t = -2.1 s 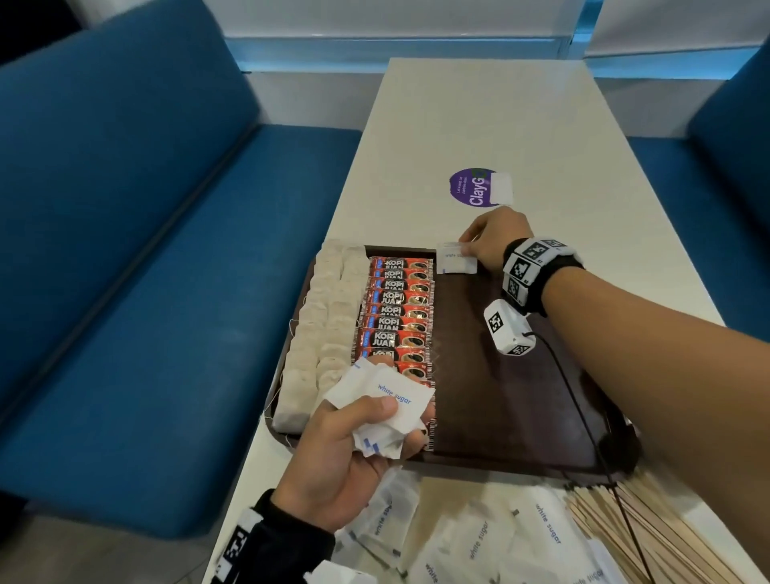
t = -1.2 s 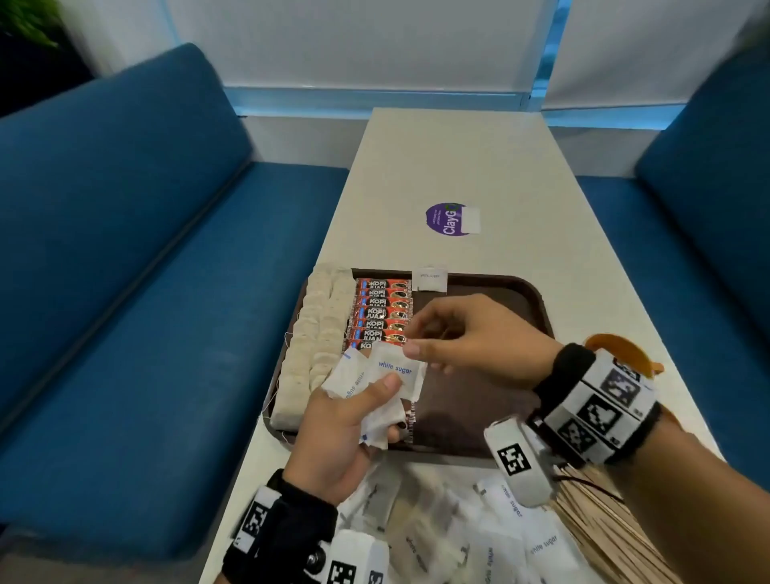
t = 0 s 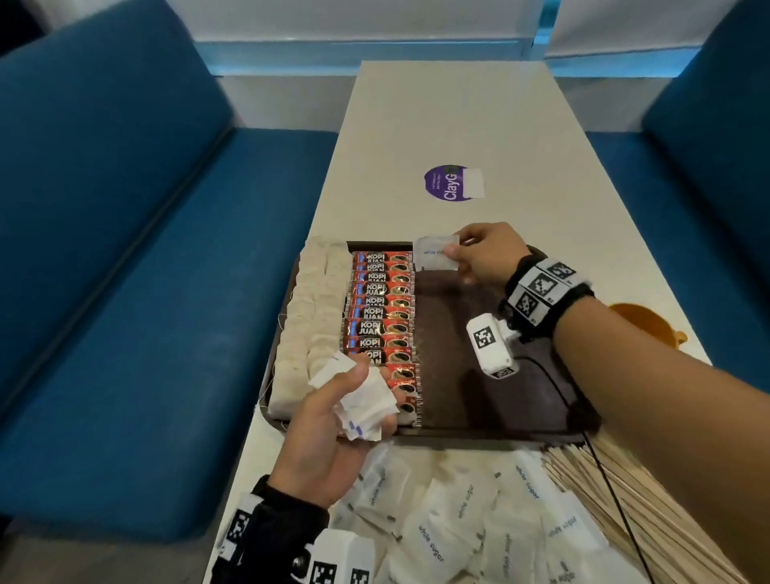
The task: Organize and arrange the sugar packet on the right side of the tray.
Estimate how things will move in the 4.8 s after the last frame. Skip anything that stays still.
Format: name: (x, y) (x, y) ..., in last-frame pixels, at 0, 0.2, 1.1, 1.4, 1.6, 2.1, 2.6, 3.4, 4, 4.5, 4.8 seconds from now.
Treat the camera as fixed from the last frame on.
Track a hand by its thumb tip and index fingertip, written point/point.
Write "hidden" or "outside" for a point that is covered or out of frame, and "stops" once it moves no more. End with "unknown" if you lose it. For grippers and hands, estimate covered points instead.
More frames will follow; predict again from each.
bunch of white sugar packets: (357, 397) (365, 397) (369, 390) (387, 388) (400, 414) (406, 437) (399, 439) (393, 439) (367, 399) (373, 391) (376, 390)
white sugar packet: hidden hidden hidden (379, 362) (398, 379) (426, 385) (465, 370) (458, 398) (451, 296) (434, 264) (433, 261)
left hand: (369, 368)/(379, 355) (385, 375)/(387, 360) (384, 397)/(395, 350) (406, 392)/(410, 355) (426, 405)/(427, 373) (424, 403)/(425, 376) (422, 429)/(403, 394) (425, 415)/(414, 394) (395, 390)/(377, 356) (394, 392)/(383, 352) (398, 388)/(387, 351)
right hand: (444, 248)/(447, 248) (435, 248)/(443, 248) (447, 232)/(461, 237) (421, 298)/(431, 296) (423, 377)/(431, 357) (454, 388)/(442, 385) (487, 367)/(487, 369) (463, 389)/(460, 374) (460, 312)/(463, 294) (436, 270)/(445, 257) (436, 267)/(452, 253)

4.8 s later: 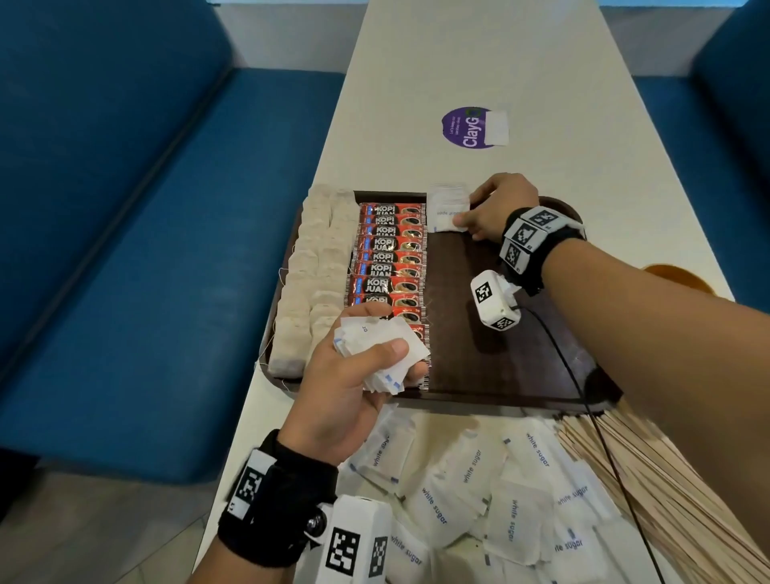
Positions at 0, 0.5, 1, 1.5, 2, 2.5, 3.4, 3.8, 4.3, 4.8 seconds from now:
bunch of white sugar packets: (381, 350) (385, 352) (399, 387) (383, 399) (377, 387) (363, 358) (366, 359) (379, 387) (366, 395) (369, 393)
white sugar packet: hidden (403, 343) (435, 359) (446, 369) (440, 343) (456, 225) stops
white sugar packet: hidden hidden hidden hidden hidden hidden hidden (414, 369) (437, 374) (445, 361)
left hand: (405, 349)/(394, 310) (404, 367)/(400, 303) (437, 386)/(422, 330) (414, 356)/(411, 344) (416, 368)/(395, 340) (380, 367)/(380, 311) (390, 362)/(384, 307) (415, 376)/(410, 328) (410, 380)/(415, 352) (426, 394)/(419, 353)
right hand: (451, 222)/(470, 206) (467, 211)/(476, 205) (460, 365)/(459, 351) (453, 396)/(453, 394) (458, 356)/(455, 353) (466, 229)/(473, 229) (464, 216)/(477, 217) (432, 343)/(440, 336) (461, 403)/(465, 383) (473, 354)/(466, 372)

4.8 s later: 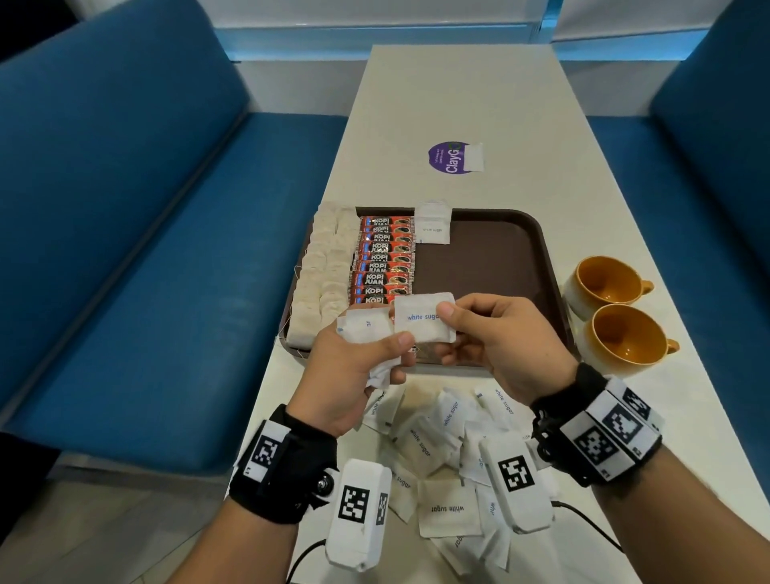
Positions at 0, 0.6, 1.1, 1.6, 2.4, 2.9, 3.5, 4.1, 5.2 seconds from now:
bunch of white sugar packets: (367, 340) (363, 331) (368, 330) (365, 328) (375, 334) (368, 335) (373, 341) (372, 334) (388, 333)
white sugar packet: (423, 317) (441, 250) (432, 239) (430, 237) (430, 236) (430, 236) (430, 236) hidden hidden
white sugar packet: hidden hidden hidden hidden (412, 319) (415, 320) (440, 256) (431, 247) (430, 240)
left hand: (408, 335)/(404, 313) (377, 313)/(382, 295) (381, 322)/(389, 296) (379, 324)/(386, 294) (409, 324)/(400, 303) (401, 318)/(392, 301) (383, 326)/(391, 307) (389, 335)/(392, 302) (406, 339)/(407, 297)
right hand: (442, 307)/(439, 325) (449, 254)/(457, 253) (436, 242)/(448, 241) (441, 225)/(453, 235) (427, 332)/(430, 327) (444, 313)/(443, 305) (449, 265)/(453, 259) (436, 249)/(447, 241) (429, 284)/(434, 275)

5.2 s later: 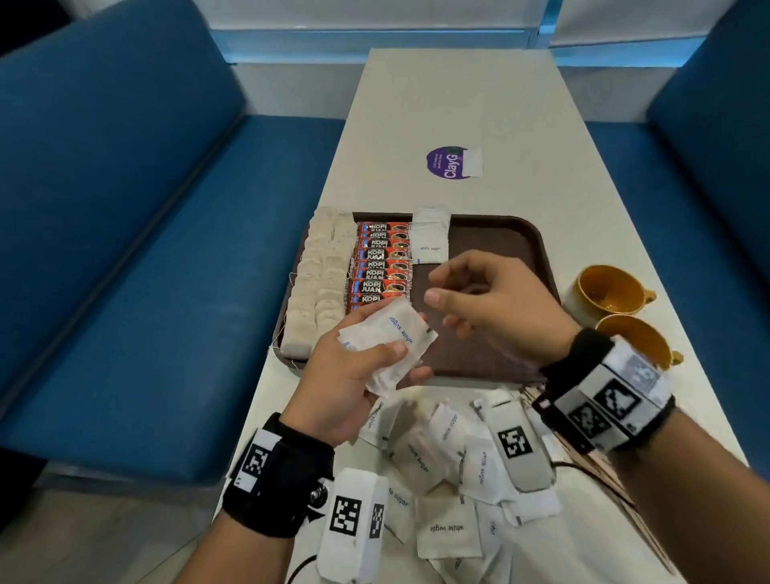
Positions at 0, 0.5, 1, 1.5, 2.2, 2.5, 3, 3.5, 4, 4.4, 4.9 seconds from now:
bunch of white sugar packets: (385, 344) (372, 346) (380, 350) (366, 344) (359, 342) (359, 341) (381, 343) (373, 346) (365, 343) (363, 351) (363, 350)
white sugar packet: (401, 328) (429, 337) (434, 314) (444, 263) (428, 256) (429, 255) (430, 253) (430, 253) (430, 253) (430, 253) hidden
white sugar packet: hidden hidden hidden hidden hidden hidden (406, 319) (429, 345) (427, 324) (437, 269) (431, 262)
left hand: (404, 351)/(405, 307) (401, 319)/(395, 296) (417, 335)/(397, 321) (381, 327)/(376, 303) (371, 336)/(374, 307) (372, 341)/(375, 304) (408, 343)/(400, 310) (405, 321)/(394, 314) (404, 338)/(386, 311) (381, 332)/(374, 300) (375, 332)/(379, 315)
right hand: (428, 295)/(433, 284) (439, 342)/(437, 327) (454, 322)/(448, 318) (452, 276)/(465, 269) (434, 261)/(448, 251) (441, 253)/(453, 249) (421, 307)/(422, 298) (439, 351)/(433, 339) (441, 332)/(434, 325) (447, 275)/(451, 272) (439, 267)/(449, 265)

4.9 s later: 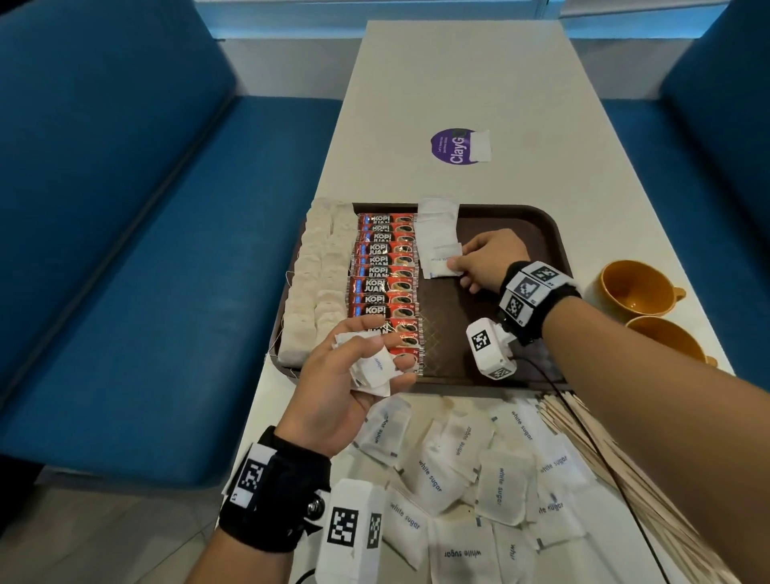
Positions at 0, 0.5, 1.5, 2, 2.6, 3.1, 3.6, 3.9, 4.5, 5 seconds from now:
bunch of white sugar packets: (368, 361) (366, 361) (365, 365) (359, 363) (360, 364) (384, 356) (379, 364) (383, 366) (373, 368) (372, 366)
white sugar packet: hidden hidden hidden hidden hidden (398, 339) (446, 358) (453, 337) (453, 270) (440, 275)
left hand: (381, 342)/(386, 321) (379, 340)/(383, 319) (378, 345)/(385, 321) (371, 343)/(378, 321) (373, 344)/(379, 322) (403, 363)/(408, 309) (414, 338)/(404, 327) (437, 367)/(411, 339) (385, 339)/(378, 318) (385, 346)/(386, 324)
right hand: (447, 262)/(459, 261) (445, 254)/(459, 256) (468, 268)/(462, 275) (457, 253)/(457, 250) (456, 262)/(466, 271) (421, 286)/(430, 283) (449, 378)/(441, 351) (463, 355)/(457, 338) (456, 277)/(462, 273) (445, 278)/(457, 269)

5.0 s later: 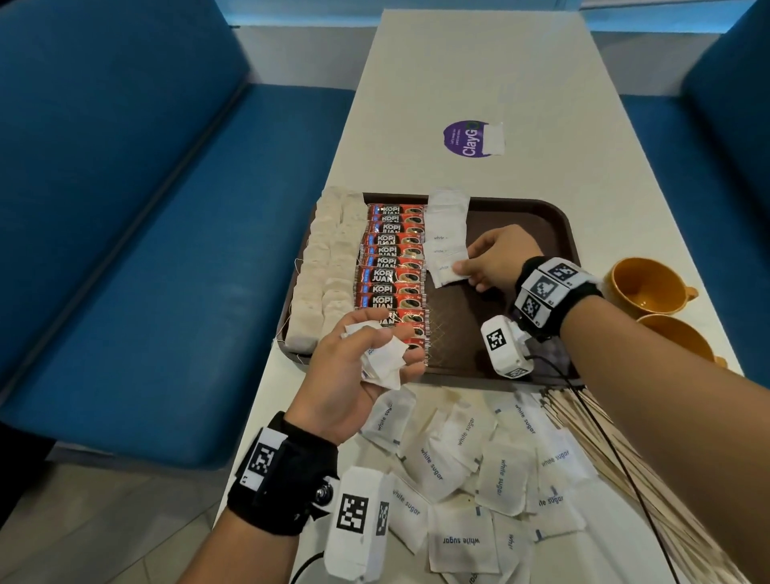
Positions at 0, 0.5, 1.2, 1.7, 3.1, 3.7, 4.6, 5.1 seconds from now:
bunch of white sugar packets: (378, 354) (375, 353) (385, 348) (397, 368) (379, 357) (369, 356) stops
white sugar packet: hidden hidden (396, 338) (434, 361) (453, 313) (448, 276) stops
left hand: (391, 334)/(392, 313) (386, 334)/(388, 312) (393, 361)/(404, 304) (426, 351)/(430, 331) (407, 333)/(403, 323) (387, 327)/(392, 316) stops
right hand: (453, 270)/(466, 262) (455, 260)/(473, 257) (448, 275)/(457, 277) (447, 365)/(451, 346) (468, 314)/(467, 297) (452, 279)/(460, 263) (470, 262)/(469, 248) (476, 251)/(473, 243)

